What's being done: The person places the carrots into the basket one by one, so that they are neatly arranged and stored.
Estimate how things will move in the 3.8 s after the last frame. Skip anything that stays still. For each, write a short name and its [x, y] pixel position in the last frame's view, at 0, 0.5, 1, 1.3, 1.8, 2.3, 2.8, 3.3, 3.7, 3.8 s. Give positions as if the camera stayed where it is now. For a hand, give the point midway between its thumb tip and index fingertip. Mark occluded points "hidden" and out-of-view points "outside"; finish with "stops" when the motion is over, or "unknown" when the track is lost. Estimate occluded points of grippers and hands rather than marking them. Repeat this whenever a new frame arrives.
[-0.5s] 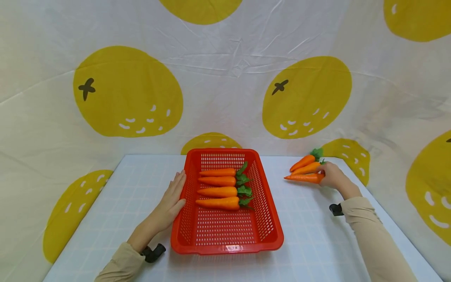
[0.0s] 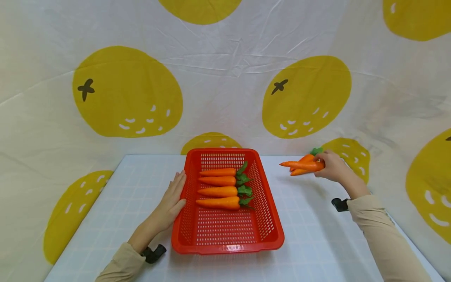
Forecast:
orange carrot with green leaves: hidden hidden [275, 159] [261, 162] [234, 179] [222, 199] [221, 211] [223, 214] stops

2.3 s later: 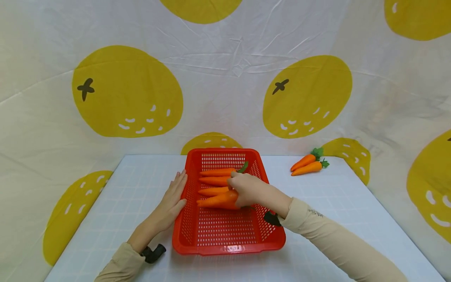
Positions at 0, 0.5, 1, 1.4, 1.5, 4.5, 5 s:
orange carrot with green leaves: [223, 199] [222, 211] [224, 215] [225, 215] stops
right hand: [232, 202] [233, 211] [233, 216] stops

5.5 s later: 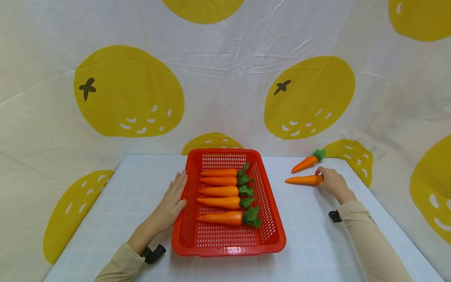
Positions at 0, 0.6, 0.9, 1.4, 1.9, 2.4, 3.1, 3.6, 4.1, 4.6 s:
orange carrot with green leaves: [308, 180] [309, 177] [307, 168] [301, 155] [278, 154] [247, 171] [227, 213] [224, 230] stops
right hand: [320, 181] [320, 180] [318, 172] [311, 160] [289, 161] [260, 177] [239, 215] [237, 230] stops

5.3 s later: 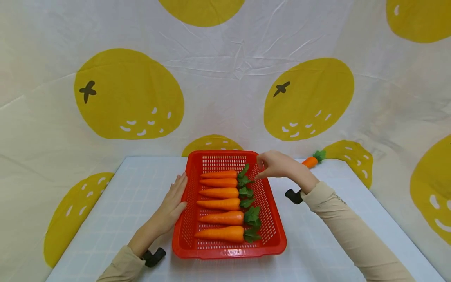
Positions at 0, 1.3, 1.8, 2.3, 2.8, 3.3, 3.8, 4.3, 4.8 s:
orange carrot with green leaves: [310, 162] [305, 160] [302, 163] [303, 172] [306, 161] [290, 150] [261, 164] [234, 205] [225, 235]
right hand: [260, 177] [226, 182] [226, 179] [312, 173] [313, 165] [298, 153] [271, 167] [246, 203] [236, 234]

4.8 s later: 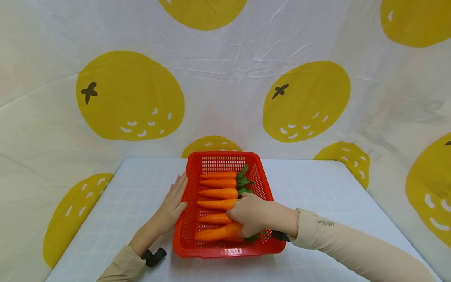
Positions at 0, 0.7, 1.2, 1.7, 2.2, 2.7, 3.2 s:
orange carrot with green leaves: [225, 233] [225, 242] [225, 242] [225, 242] [224, 242] [226, 242] [229, 242]
right hand: [236, 232] [238, 244] [240, 243] [239, 242] [236, 243] [235, 241] [242, 211]

